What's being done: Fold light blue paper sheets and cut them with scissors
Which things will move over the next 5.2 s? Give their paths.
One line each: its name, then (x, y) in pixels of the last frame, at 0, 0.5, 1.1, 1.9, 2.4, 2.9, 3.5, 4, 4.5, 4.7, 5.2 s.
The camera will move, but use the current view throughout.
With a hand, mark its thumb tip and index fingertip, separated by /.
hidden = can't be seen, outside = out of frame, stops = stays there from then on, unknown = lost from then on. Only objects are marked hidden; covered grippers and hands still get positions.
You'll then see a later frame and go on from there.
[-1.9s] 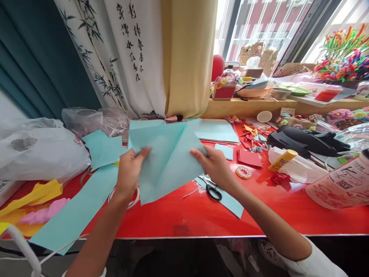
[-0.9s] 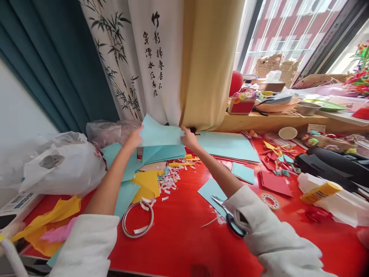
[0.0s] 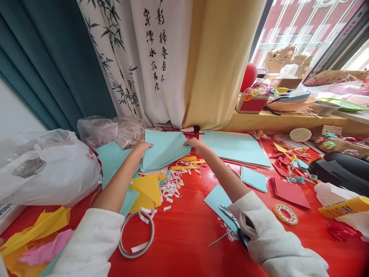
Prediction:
light blue square paper sheet: (165, 149) (167, 132) (171, 133) (180, 123) (168, 142) (167, 145) (171, 149) (171, 149) (171, 149) (171, 149) (172, 140)
stack of colored paper sheets: (165, 153) (167, 133) (169, 127) (179, 120) (167, 145) (165, 148) stops
light blue paper strip: (219, 204) (219, 204) (219, 204) (219, 204) (219, 204) (219, 204) (241, 222) (178, 194) (121, 169) (115, 176) (115, 176)
black-handled scissors: (235, 222) (235, 222) (235, 222) (235, 222) (235, 222) (235, 222) (260, 242) (270, 242) (276, 239) (285, 239) (293, 255)
left hand: (152, 139)/(150, 138) (151, 136)/(151, 129) (157, 136)/(155, 133) (163, 132)/(162, 128) (156, 142)/(154, 144) (165, 138)/(162, 135) (222, 206)/(217, 204) unknown
right hand: (183, 139)/(183, 139) (184, 137)/(185, 129) (186, 134)/(184, 130) (204, 128)/(200, 125) (183, 142)/(184, 142) (228, 198)/(222, 191) (277, 263)/(267, 236) (280, 263)/(278, 242) (283, 257)/(277, 235) (278, 242)/(278, 221) (228, 222)/(220, 208)

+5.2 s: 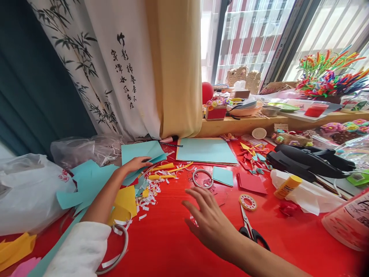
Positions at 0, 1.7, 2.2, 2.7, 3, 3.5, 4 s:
light blue square paper sheet: (142, 152) (203, 215) (205, 196) (212, 201) (218, 215) (206, 249) (211, 260)
left hand: (153, 165)/(152, 160) (171, 187)/(170, 178) (170, 185)/(169, 178) (178, 210)/(201, 199) (204, 239)/(210, 205) (191, 198)/(187, 187) (186, 195)/(184, 190)
right hand: (189, 216)/(183, 205) (223, 188)/(214, 174) (215, 182)/(210, 175) (223, 173)/(212, 174) (216, 180)/(211, 175) (204, 191)/(196, 189) (208, 191)/(207, 202)

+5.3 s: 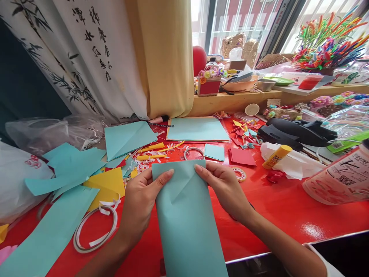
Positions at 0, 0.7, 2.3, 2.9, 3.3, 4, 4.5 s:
light blue square paper sheet: (187, 223) (184, 221) (179, 233) (185, 186) (200, 164) (180, 185) (180, 194)
left hand: (172, 171)/(171, 168) (163, 167)/(161, 176) (177, 174)/(174, 182) (171, 170)/(168, 166) (171, 149)/(181, 146) (170, 157)/(169, 152) (172, 160)/(169, 155)
right hand: (197, 165)/(198, 181) (197, 166)/(195, 180) (168, 150)/(174, 157) (185, 136)/(192, 146) (215, 118)/(196, 134) (188, 147)/(188, 156) (186, 149)/(186, 159)

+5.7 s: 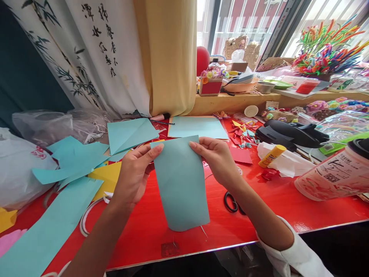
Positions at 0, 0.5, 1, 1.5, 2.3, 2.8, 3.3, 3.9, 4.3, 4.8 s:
light blue square paper sheet: (181, 183) (184, 186) (185, 186) (189, 185) (193, 186) (199, 144) (188, 159) (186, 147) (161, 153) (161, 139)
left hand: (164, 146)/(163, 152) (165, 147)/(164, 152) (162, 146)/(164, 154) (169, 149)/(172, 151) (182, 162)/(181, 171) (175, 172)/(178, 186) (180, 160)/(168, 178) (174, 166)/(173, 146) (150, 141)/(153, 141) (161, 147)/(159, 142)
right hand: (192, 141)/(190, 152) (191, 142)/(190, 153) (190, 142)/(195, 155) (195, 139)/(196, 150) (184, 115)/(185, 120) (204, 98)/(207, 104) (191, 97)/(195, 107) (179, 110)/(184, 121) (183, 159)/(179, 160) (185, 173)/(177, 167)

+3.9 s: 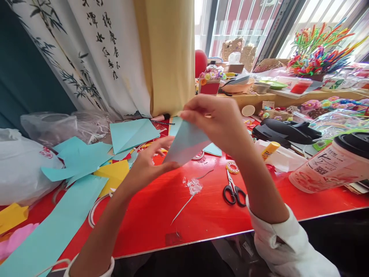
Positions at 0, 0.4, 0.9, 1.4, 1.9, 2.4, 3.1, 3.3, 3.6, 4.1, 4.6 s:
light blue square paper sheet: (187, 142) (164, 149) (164, 136) (175, 178) (185, 182) (187, 183) (188, 185) (188, 185) (187, 187) (188, 186) (191, 192)
left hand: (176, 159)/(175, 142) (154, 138)/(156, 139) (163, 144)/(161, 140) (169, 154)/(176, 163) (178, 150)/(177, 146) (180, 152)/(178, 150) (180, 152)/(177, 149) (180, 152)/(178, 150) (181, 153)/(177, 150) (174, 148)/(170, 154) (172, 147)/(170, 149)
right hand: (181, 109)/(185, 118) (184, 154)/(180, 156) (186, 167)/(178, 162) (199, 141)/(192, 147) (195, 147)/(189, 143) (194, 149)/(194, 154) (194, 147)/(200, 160) (195, 148)/(197, 160) (195, 147)/(197, 161) (196, 147)/(200, 159) (192, 148)/(200, 159)

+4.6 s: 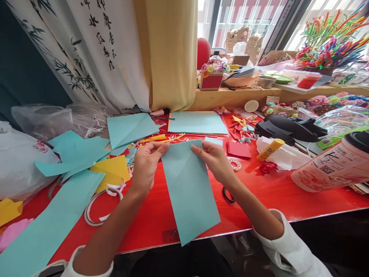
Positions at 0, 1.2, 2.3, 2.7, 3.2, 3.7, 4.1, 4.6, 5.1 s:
light blue square paper sheet: (190, 191) (200, 176) (207, 155) (209, 148) (190, 126) (187, 128) (182, 132) (179, 124) (163, 136)
left hand: (170, 143)/(168, 145) (190, 165)/(190, 168) (189, 170)/(179, 176) (189, 168)/(183, 172) (183, 155)/(180, 154) (181, 151)/(180, 157) (183, 156)/(179, 152) (180, 153)/(178, 151) (146, 131)/(139, 125)
right hand: (192, 145)/(200, 156) (212, 133)/(208, 138) (231, 123)/(226, 125) (240, 120)/(229, 123) (195, 148)/(193, 151) (192, 149)/(191, 151) (190, 151)/(188, 152) (190, 152)/(187, 151) (198, 149)/(196, 147)

